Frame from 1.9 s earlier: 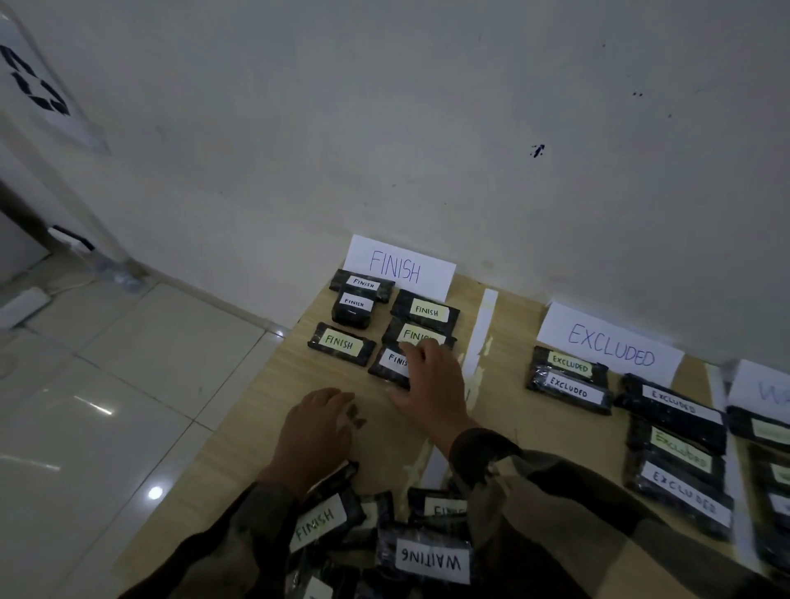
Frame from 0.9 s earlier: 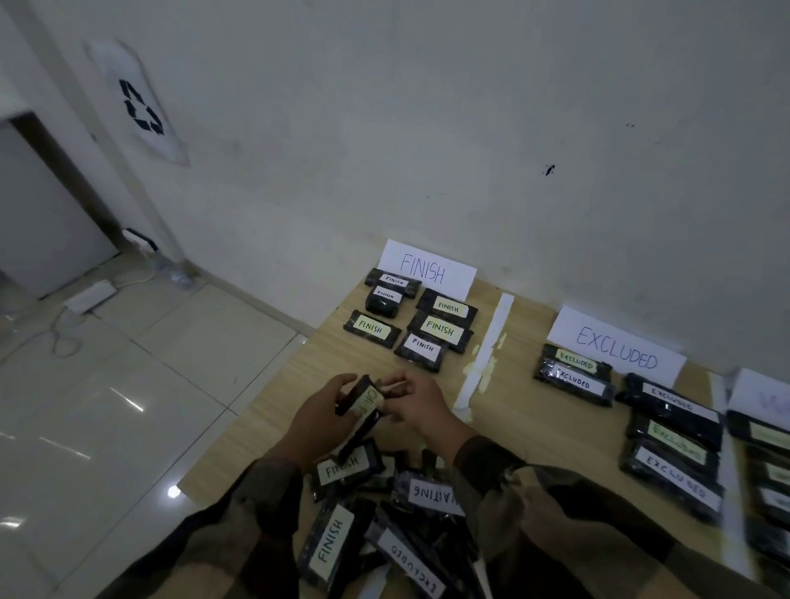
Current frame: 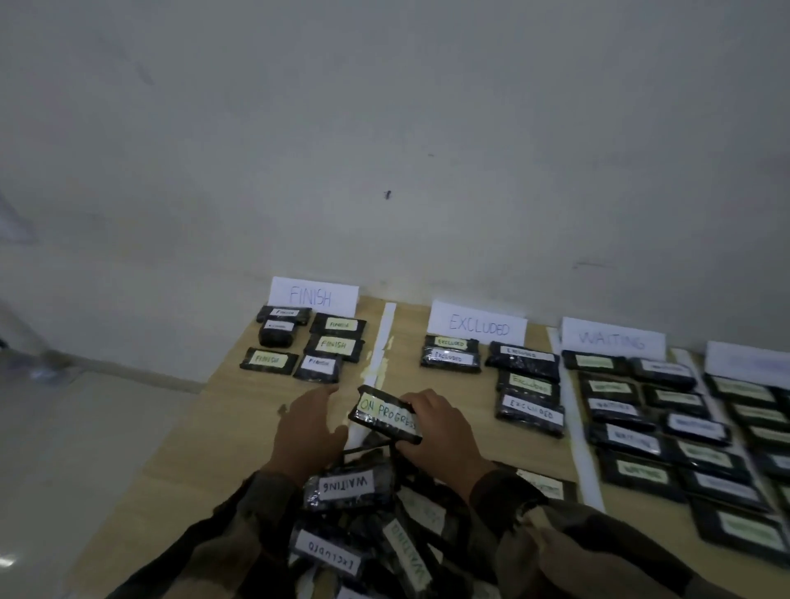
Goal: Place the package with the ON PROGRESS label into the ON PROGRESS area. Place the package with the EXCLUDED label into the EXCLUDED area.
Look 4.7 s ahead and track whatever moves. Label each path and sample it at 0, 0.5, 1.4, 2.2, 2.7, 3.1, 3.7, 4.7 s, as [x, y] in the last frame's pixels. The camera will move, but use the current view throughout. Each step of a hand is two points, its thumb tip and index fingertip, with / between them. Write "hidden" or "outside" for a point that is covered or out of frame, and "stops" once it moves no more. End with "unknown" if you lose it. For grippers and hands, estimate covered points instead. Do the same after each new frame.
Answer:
black package, ON PROGRESS label: [388, 414] [524, 441] outside outside outside outside stops
left hand: [344, 424]/[335, 389] [460, 482]/[471, 422] outside outside outside outside outside/[597, 568] [466, 537]/[476, 491]
right hand: [397, 438]/[400, 395] [536, 467]/[545, 418] outside outside outside outside outside/[643, 567] [554, 587]/[551, 533]

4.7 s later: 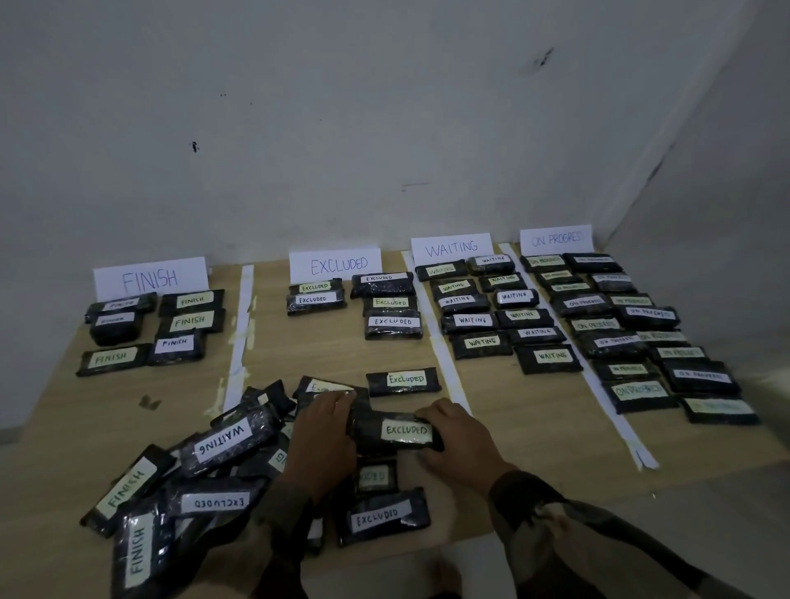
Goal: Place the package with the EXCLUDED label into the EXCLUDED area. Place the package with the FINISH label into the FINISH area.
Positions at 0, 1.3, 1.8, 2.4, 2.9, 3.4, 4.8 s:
long black package, EXCLUDED label: [395, 431] [309, 319] [309, 321] [317, 323] stops
slim black package, yellow FINISH label: [333, 401] [333, 401] [333, 401] [327, 400] [330, 389] [280, 363] [82, 380]
left hand: [344, 437]/[350, 401] [279, 366]/[268, 336] [282, 364]/[275, 338] [286, 382]/[286, 361] [318, 401]/[318, 376] [259, 390]/[239, 353] [61, 446]/[58, 420]
right hand: [420, 445]/[414, 409] [330, 324]/[326, 306] [340, 348]/[332, 331] [321, 401]/[331, 385] [332, 396]/[324, 370] [299, 378]/[292, 354] [95, 388]/[95, 364]

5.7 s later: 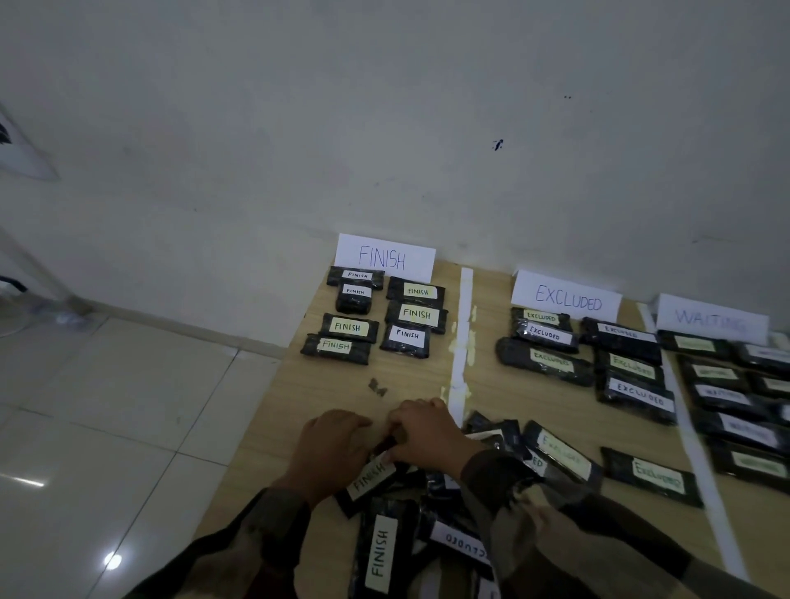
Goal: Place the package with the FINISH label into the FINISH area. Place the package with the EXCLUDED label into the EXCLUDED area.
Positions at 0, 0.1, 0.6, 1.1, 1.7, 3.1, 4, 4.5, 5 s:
short black package, yellow FINISH label: [372, 475] [377, 460] [399, 419] [414, 377] stops
short black package, yellow EXCLUDED label: [392, 467] [392, 467] [392, 467] [392, 467] [392, 467] [474, 406] [557, 393] [545, 392] [551, 394]
left hand: [369, 445]/[366, 432] [376, 441]/[370, 426] [389, 422]/[388, 407] [373, 417]/[368, 375] [375, 423]/[376, 386] [451, 410]/[445, 378] [517, 399]/[516, 367] [518, 393]/[509, 367] [482, 401]/[484, 383]
right hand: [382, 453]/[386, 434] [390, 445]/[396, 431] [414, 432]/[405, 395] [416, 398]/[427, 363] [413, 389]/[422, 354] [488, 431]/[493, 378] [563, 410]/[574, 378] [555, 406]/[560, 383] [530, 415]/[524, 410]

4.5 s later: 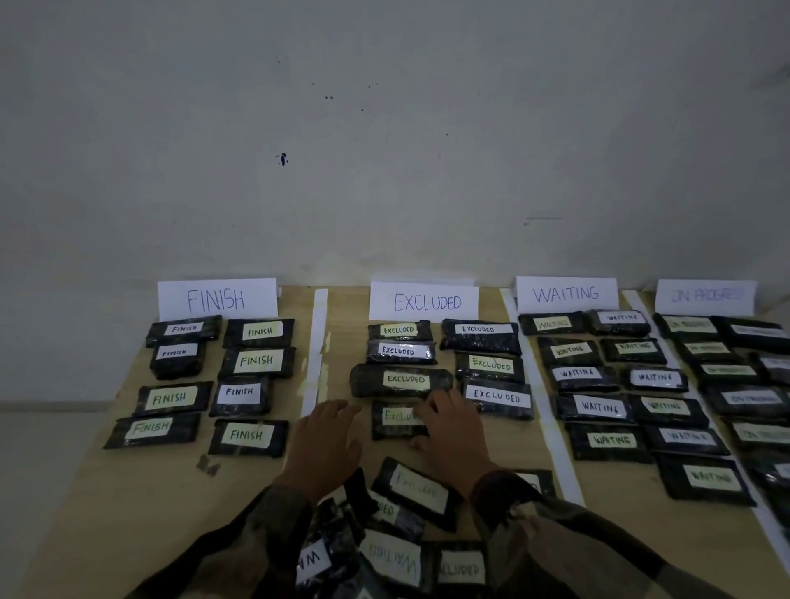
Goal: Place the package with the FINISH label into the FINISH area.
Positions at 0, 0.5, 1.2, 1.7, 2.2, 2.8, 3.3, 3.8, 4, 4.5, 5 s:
wide black package, FINISH label: [336, 497] [336, 497] [326, 480] [293, 468] [183, 475] [138, 473] stops
thick black package, FINISH label: outside outside outside outside outside outside outside outside outside outside [215, 529]
left hand: [359, 436]/[358, 402] [319, 456]/[326, 431] [282, 484]/[292, 474] [228, 482]/[237, 447] [110, 561]/[94, 507] [68, 567]/[52, 515] [109, 574]/[104, 519] outside/[147, 570] outside/[147, 597] outside [127, 554]/[124, 517]
right hand: [409, 434]/[415, 404] [371, 460]/[372, 450] [354, 490]/[355, 458] [310, 506]/[313, 440] [196, 505]/[206, 443] [144, 496]/[166, 441] [161, 506]/[170, 471] outside outside outside/[199, 562] [214, 571]/[226, 489]

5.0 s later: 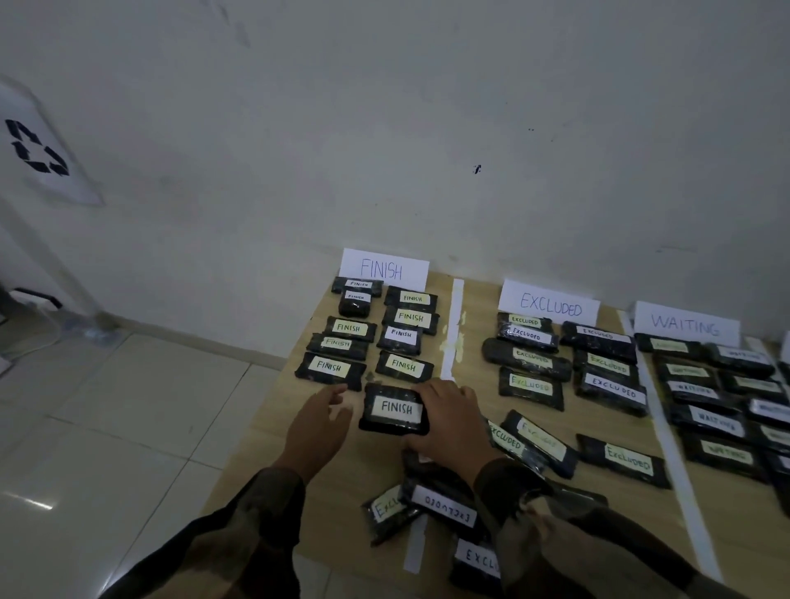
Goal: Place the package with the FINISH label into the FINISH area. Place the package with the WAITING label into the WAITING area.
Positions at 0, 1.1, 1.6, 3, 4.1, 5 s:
black package, white WAITING label: [446, 448] [446, 448] [442, 447] [544, 463] [733, 500] [732, 496]
flat black package, yellow EXCLUDED label: [623, 461] [623, 461] [623, 461] [623, 461] [623, 461] [647, 463]
left hand: [348, 403]/[342, 382] [360, 429]/[372, 406] [417, 445]/[413, 439] [494, 421]/[498, 414] [707, 505]/[704, 461] [647, 521]/[644, 469]
right hand: [401, 432]/[411, 383] [410, 400]/[418, 383] [449, 449]/[462, 416] [544, 486]/[566, 445] [771, 521]/[761, 479] [696, 494]/[679, 462]

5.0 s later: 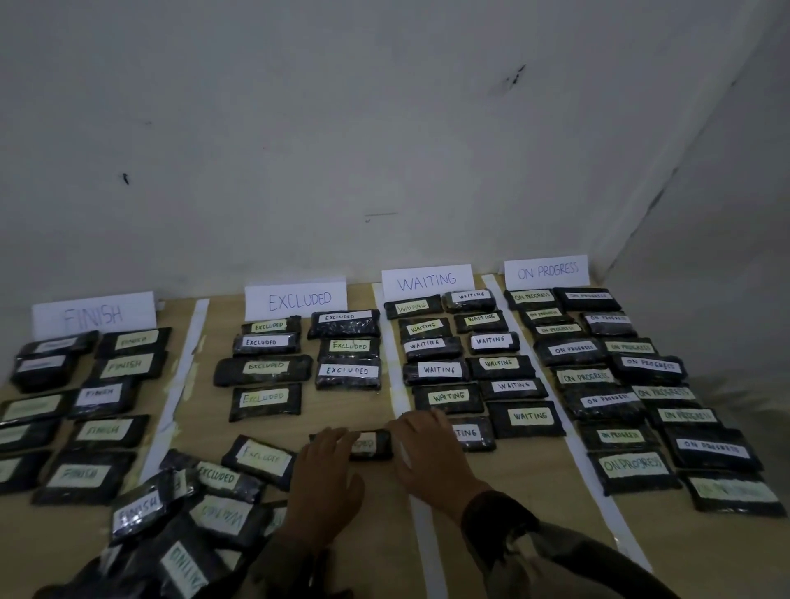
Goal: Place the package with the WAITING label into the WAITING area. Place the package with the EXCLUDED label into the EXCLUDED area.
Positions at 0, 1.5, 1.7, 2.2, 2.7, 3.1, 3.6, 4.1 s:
flat black package, yellow EXCLUDED label: [358, 445] [343, 419] [347, 411] [341, 406] [352, 408] stops
black package, pale EXCLUDED label: [262, 459] [262, 459] [262, 459] [287, 466] [264, 461] [265, 452] [246, 431] [246, 433]
left hand: [360, 505]/[358, 451] [302, 451]/[299, 399] [304, 453]/[302, 405] [283, 453]/[282, 415] [238, 471]/[240, 429] [243, 452]/[243, 433] [211, 452]/[200, 409] [185, 463]/[182, 427]
right hand: [398, 458]/[388, 430] [365, 429]/[354, 397] [365, 419]/[358, 389] [361, 437]/[354, 415] [279, 476]/[289, 454] [292, 466]/[289, 437] [267, 444]/[275, 405] [266, 441]/[274, 401]

